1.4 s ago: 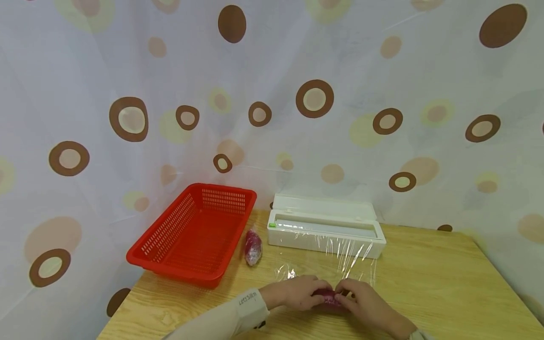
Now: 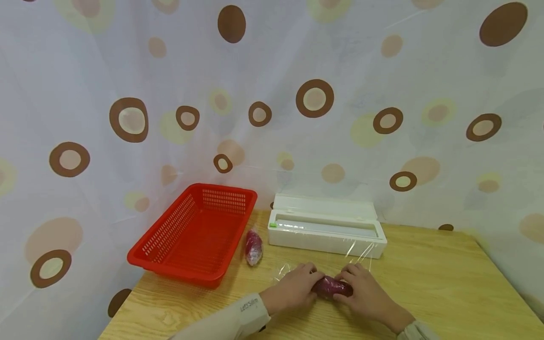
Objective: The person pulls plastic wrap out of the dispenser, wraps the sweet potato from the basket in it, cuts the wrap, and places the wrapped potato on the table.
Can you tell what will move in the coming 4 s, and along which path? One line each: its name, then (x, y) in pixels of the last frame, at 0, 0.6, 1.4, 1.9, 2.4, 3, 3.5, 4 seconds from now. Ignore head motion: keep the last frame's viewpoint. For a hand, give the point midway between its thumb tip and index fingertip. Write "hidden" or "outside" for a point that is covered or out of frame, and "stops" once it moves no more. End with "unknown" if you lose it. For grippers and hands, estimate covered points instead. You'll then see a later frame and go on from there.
purple sweet potato: (331, 287) (330, 282) (329, 270) (329, 265) (330, 256) stops
clear plastic wrap sheet: (329, 267) (329, 263) (329, 262) (329, 261) stops
left hand: (325, 280) (325, 276) (323, 264) (322, 260) (324, 253) (321, 256) (321, 256) (309, 245)
right hand: (337, 284) (338, 280) (340, 266) (343, 261) (346, 255) stops

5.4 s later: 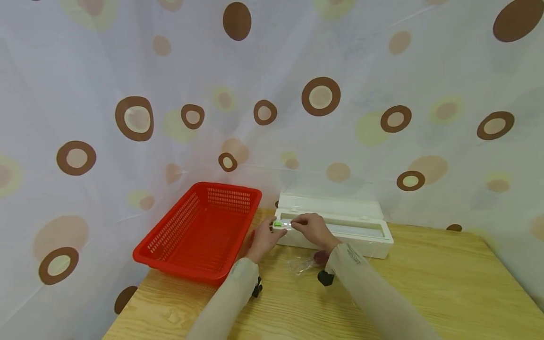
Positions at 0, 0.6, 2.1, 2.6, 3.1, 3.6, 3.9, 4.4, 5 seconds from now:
green slide cutter: (278, 224) (278, 224) (281, 223) (284, 224) (292, 226) (316, 229) (344, 232) (368, 236) (393, 239)
right hand: (297, 222) (290, 219) (288, 223) (291, 223) (298, 225) (323, 228) (348, 231) (373, 234) (398, 238)

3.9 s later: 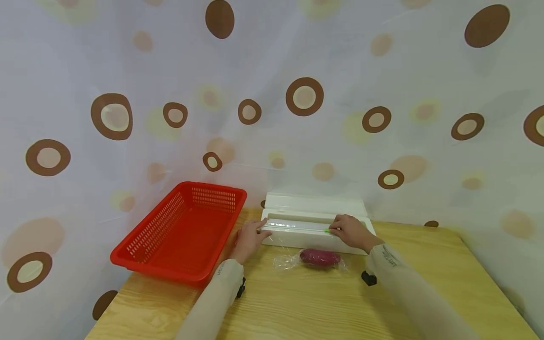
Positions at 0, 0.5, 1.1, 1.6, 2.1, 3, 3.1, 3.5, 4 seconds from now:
green slide cutter: (327, 230) (351, 234) (374, 236) stops
left hand: (276, 222) (277, 222) (279, 223) (279, 223) (279, 222) (284, 232) (285, 234) (306, 246) (315, 249)
right hand: (332, 229) (355, 232) (379, 235) (379, 234) (378, 234) (340, 255) (336, 257) (330, 254) (329, 251)

